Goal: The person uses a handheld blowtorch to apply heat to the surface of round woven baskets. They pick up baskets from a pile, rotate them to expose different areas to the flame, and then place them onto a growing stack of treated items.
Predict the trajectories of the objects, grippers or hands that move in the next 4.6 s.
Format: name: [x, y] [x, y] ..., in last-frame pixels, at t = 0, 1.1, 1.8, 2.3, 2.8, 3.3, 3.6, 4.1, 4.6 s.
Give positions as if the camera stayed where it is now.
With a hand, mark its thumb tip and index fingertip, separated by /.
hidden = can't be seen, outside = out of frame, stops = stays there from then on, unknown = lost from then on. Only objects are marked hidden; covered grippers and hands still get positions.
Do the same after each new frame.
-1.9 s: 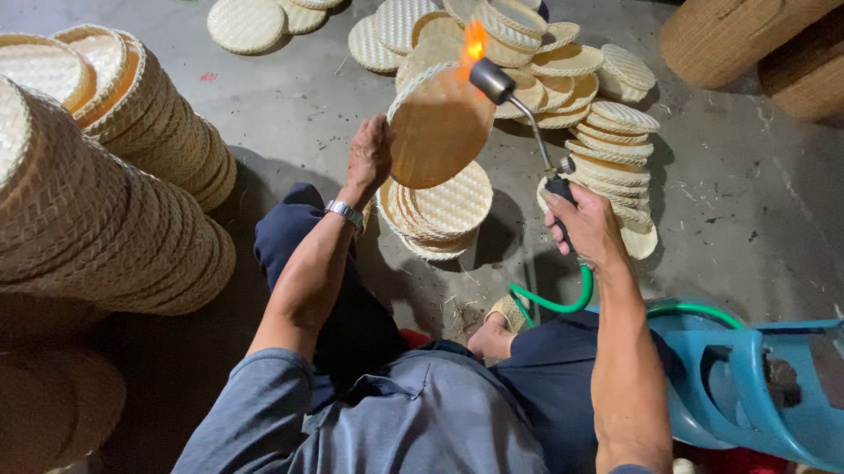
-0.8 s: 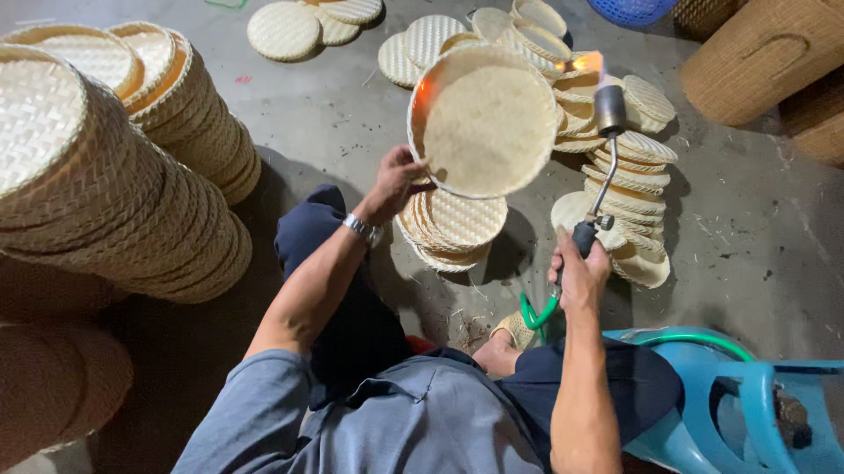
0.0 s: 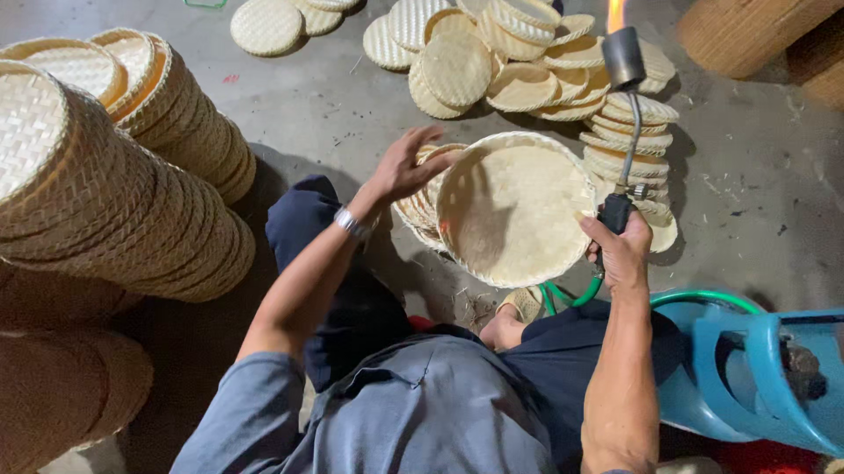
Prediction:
gas blowtorch with green hose: [628, 161] [504, 187] [520, 181] [504, 224] [534, 170] [534, 220] [541, 183] [545, 187] [586, 221]
round woven bamboo basket: [517, 209] [475, 159] [468, 146] [434, 106] [443, 114] [435, 105] [444, 116] [453, 187] [435, 191]
left hand: [446, 162]/[442, 127] [421, 166]/[422, 153] [418, 176]/[414, 161] [401, 164]/[391, 149] [403, 168]/[396, 152] [401, 161]/[392, 147] [403, 163]/[395, 147] [421, 198]/[424, 171] [422, 176]/[414, 176]
right hand: [584, 220]/[600, 212] [511, 241]/[520, 252] [509, 227]/[518, 245] [508, 269]/[518, 276] [524, 221]/[531, 232] [528, 269]/[530, 288] [530, 229]/[531, 249] [531, 238]/[533, 252] [567, 264]/[564, 280]

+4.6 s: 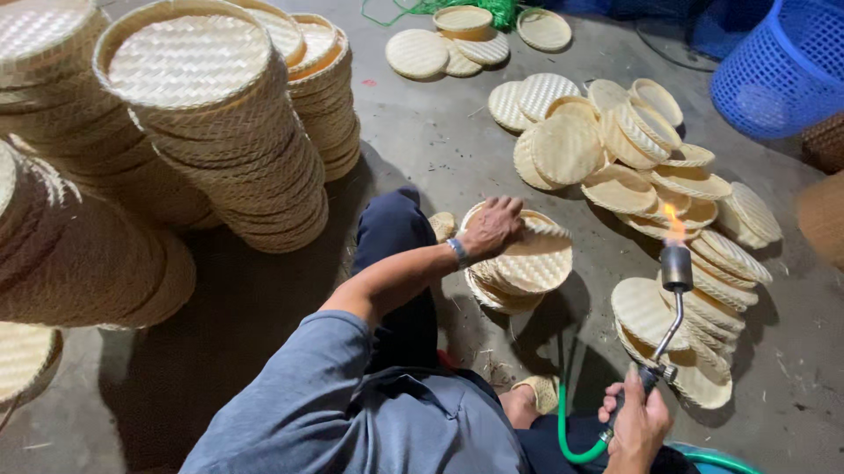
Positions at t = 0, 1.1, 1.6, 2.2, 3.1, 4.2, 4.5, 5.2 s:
gas blowtorch with green hose: [669, 336] [628, 292] [662, 307] [651, 301] [595, 300] [640, 305] [635, 295] [610, 281]
round woven bamboo basket: [525, 245] [565, 191] [568, 177] [575, 164] [567, 137] [568, 164] [572, 165] [532, 200]
left hand: [519, 226]/[511, 223] [517, 155]/[525, 154] [502, 149]/[514, 139] [499, 150]/[514, 144] [492, 137]/[506, 130] [498, 143]/[515, 139] [511, 151]/[527, 148] [526, 180]/[541, 173]
right hand: [633, 369]/[622, 384] [616, 350]/[607, 367] [634, 365]/[623, 378] [627, 357]/[619, 374] [589, 357]/[583, 377] [626, 355]/[620, 369] [624, 351]/[616, 364] [607, 337]/[606, 360]

